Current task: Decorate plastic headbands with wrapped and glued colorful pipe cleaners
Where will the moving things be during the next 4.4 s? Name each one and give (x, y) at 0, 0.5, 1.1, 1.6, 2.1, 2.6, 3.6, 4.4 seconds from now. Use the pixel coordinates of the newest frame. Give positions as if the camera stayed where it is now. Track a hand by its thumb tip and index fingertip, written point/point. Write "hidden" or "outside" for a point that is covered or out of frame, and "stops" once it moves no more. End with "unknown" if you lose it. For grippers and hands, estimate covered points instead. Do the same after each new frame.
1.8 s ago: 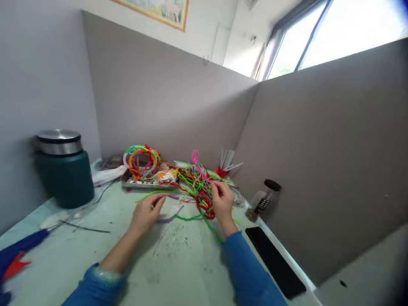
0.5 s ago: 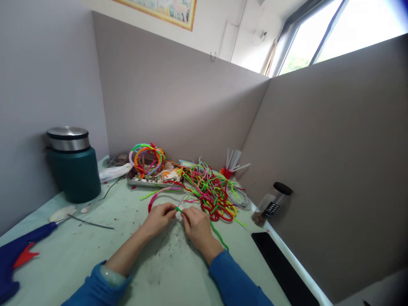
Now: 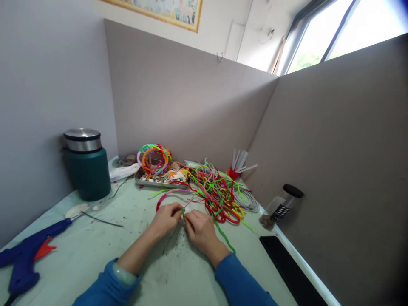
green pipe cleaner: (184, 214) (189, 211) (192, 212) (183, 215) (188, 215) (185, 215) (187, 211) (188, 211)
left hand: (182, 212)/(184, 215) (182, 208)/(181, 215) (185, 221)/(183, 226) (179, 212)/(181, 212) (183, 219)/(186, 219) (181, 217)/(186, 220) (184, 214)/(187, 216) (184, 212)/(182, 222)
right hand: (187, 219)/(186, 222) (194, 211)/(191, 212) (199, 209)/(196, 210) (189, 221)/(186, 222) (192, 215)/(190, 215) (187, 217)/(185, 218) (191, 214)/(186, 214) (192, 213)/(188, 217)

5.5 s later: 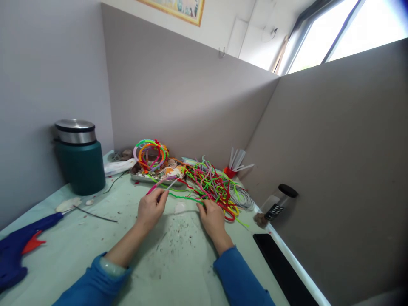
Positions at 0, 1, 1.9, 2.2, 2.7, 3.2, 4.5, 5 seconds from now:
headband wrapped in pink and purple: (162, 180) (177, 184) (177, 178) (175, 178) (172, 179) (172, 187) (166, 192) (165, 193)
green pipe cleaner: (190, 200) (192, 207) (190, 210) (190, 209) (192, 207) (195, 197) (197, 210) (200, 205)
left hand: (167, 193)/(166, 199) (186, 213)/(183, 218) (182, 214)/(177, 218) (182, 212)/(179, 216) (181, 209)/(179, 213) (182, 217)/(177, 220) (178, 203)/(177, 208) (178, 203)/(175, 208)
right hand: (199, 204)/(200, 205) (194, 203)/(190, 207) (193, 205)/(196, 211) (196, 206)/(197, 208) (195, 206)/(197, 209) (192, 206)/(191, 211) (186, 215)/(182, 214) (193, 206)/(190, 211)

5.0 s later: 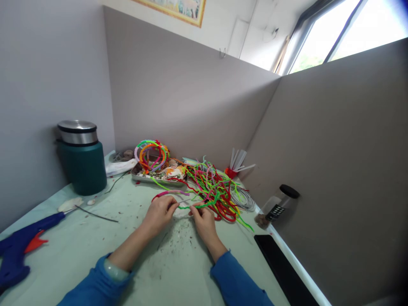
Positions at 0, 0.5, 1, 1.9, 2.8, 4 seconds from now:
green pipe cleaner: (200, 206) (202, 205) (202, 204) (197, 214) (202, 209) (202, 204)
left hand: (179, 203)/(176, 208) (180, 209)/(176, 211) (179, 213)/(176, 215) (176, 210)/(177, 212) (176, 205)/(175, 211) (181, 216)/(178, 221)
right hand: (193, 206)/(191, 212) (195, 204)/(191, 211) (195, 205)/(191, 209) (186, 215)/(181, 217) (191, 211)/(187, 215) (196, 204)/(192, 209)

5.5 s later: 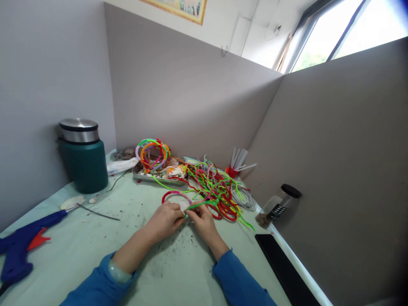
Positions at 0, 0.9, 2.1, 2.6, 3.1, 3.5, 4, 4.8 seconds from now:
headband wrapped in pink and purple: (173, 192) (170, 193) (171, 192) (170, 193) (167, 192) stops
green pipe cleaner: (198, 204) (204, 212) (200, 202) (202, 201) (202, 202) (180, 217) (172, 229) (172, 233)
left hand: (184, 218)/(182, 222) (182, 213)/(184, 216) (181, 205)/(180, 210) (182, 211)/(178, 213) (180, 212)/(179, 215) (176, 207)/(181, 206) (175, 204)/(181, 203) (174, 205)/(180, 203)
right hand: (188, 211)/(189, 209) (188, 211)/(185, 212) (195, 205)/(192, 207) (197, 203)/(196, 207) (193, 208)/(190, 207) (182, 222)/(176, 223) (183, 220)/(173, 212) (183, 220)/(171, 210)

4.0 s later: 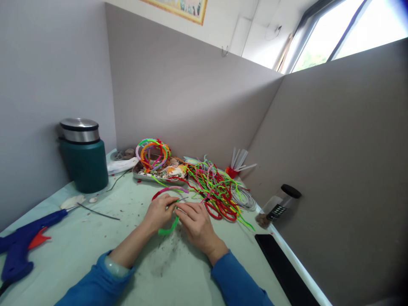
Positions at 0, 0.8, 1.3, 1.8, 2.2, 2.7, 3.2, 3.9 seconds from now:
green pipe cleaner: (171, 229) (172, 233) (182, 231) (189, 242) (190, 243) (183, 210) (173, 206) (171, 200)
right hand: (183, 220)/(173, 211) (183, 219)/(171, 209) (181, 215)/(182, 216) (185, 214)/(184, 219) (184, 214)/(183, 218) (186, 213)/(185, 209) (183, 215)/(175, 205) (183, 215)/(175, 206)

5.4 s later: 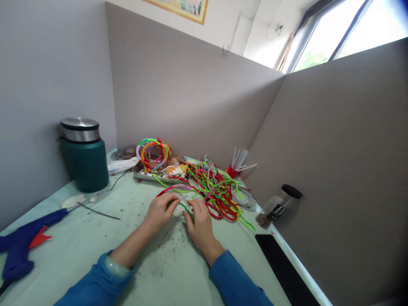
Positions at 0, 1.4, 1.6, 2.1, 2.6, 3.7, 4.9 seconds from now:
left hand: (179, 200)/(180, 203) (182, 215)/(181, 218) (180, 213)/(182, 215) (176, 208)/(178, 210) (178, 204)/(180, 207) (178, 200)/(177, 205) (175, 196)/(174, 201)
right hand: (187, 211)/(187, 203) (194, 209)/(192, 211) (188, 214)/(186, 216) (184, 219)/(182, 220) (185, 219)/(182, 222) (196, 206)/(193, 207) (201, 199)/(186, 203)

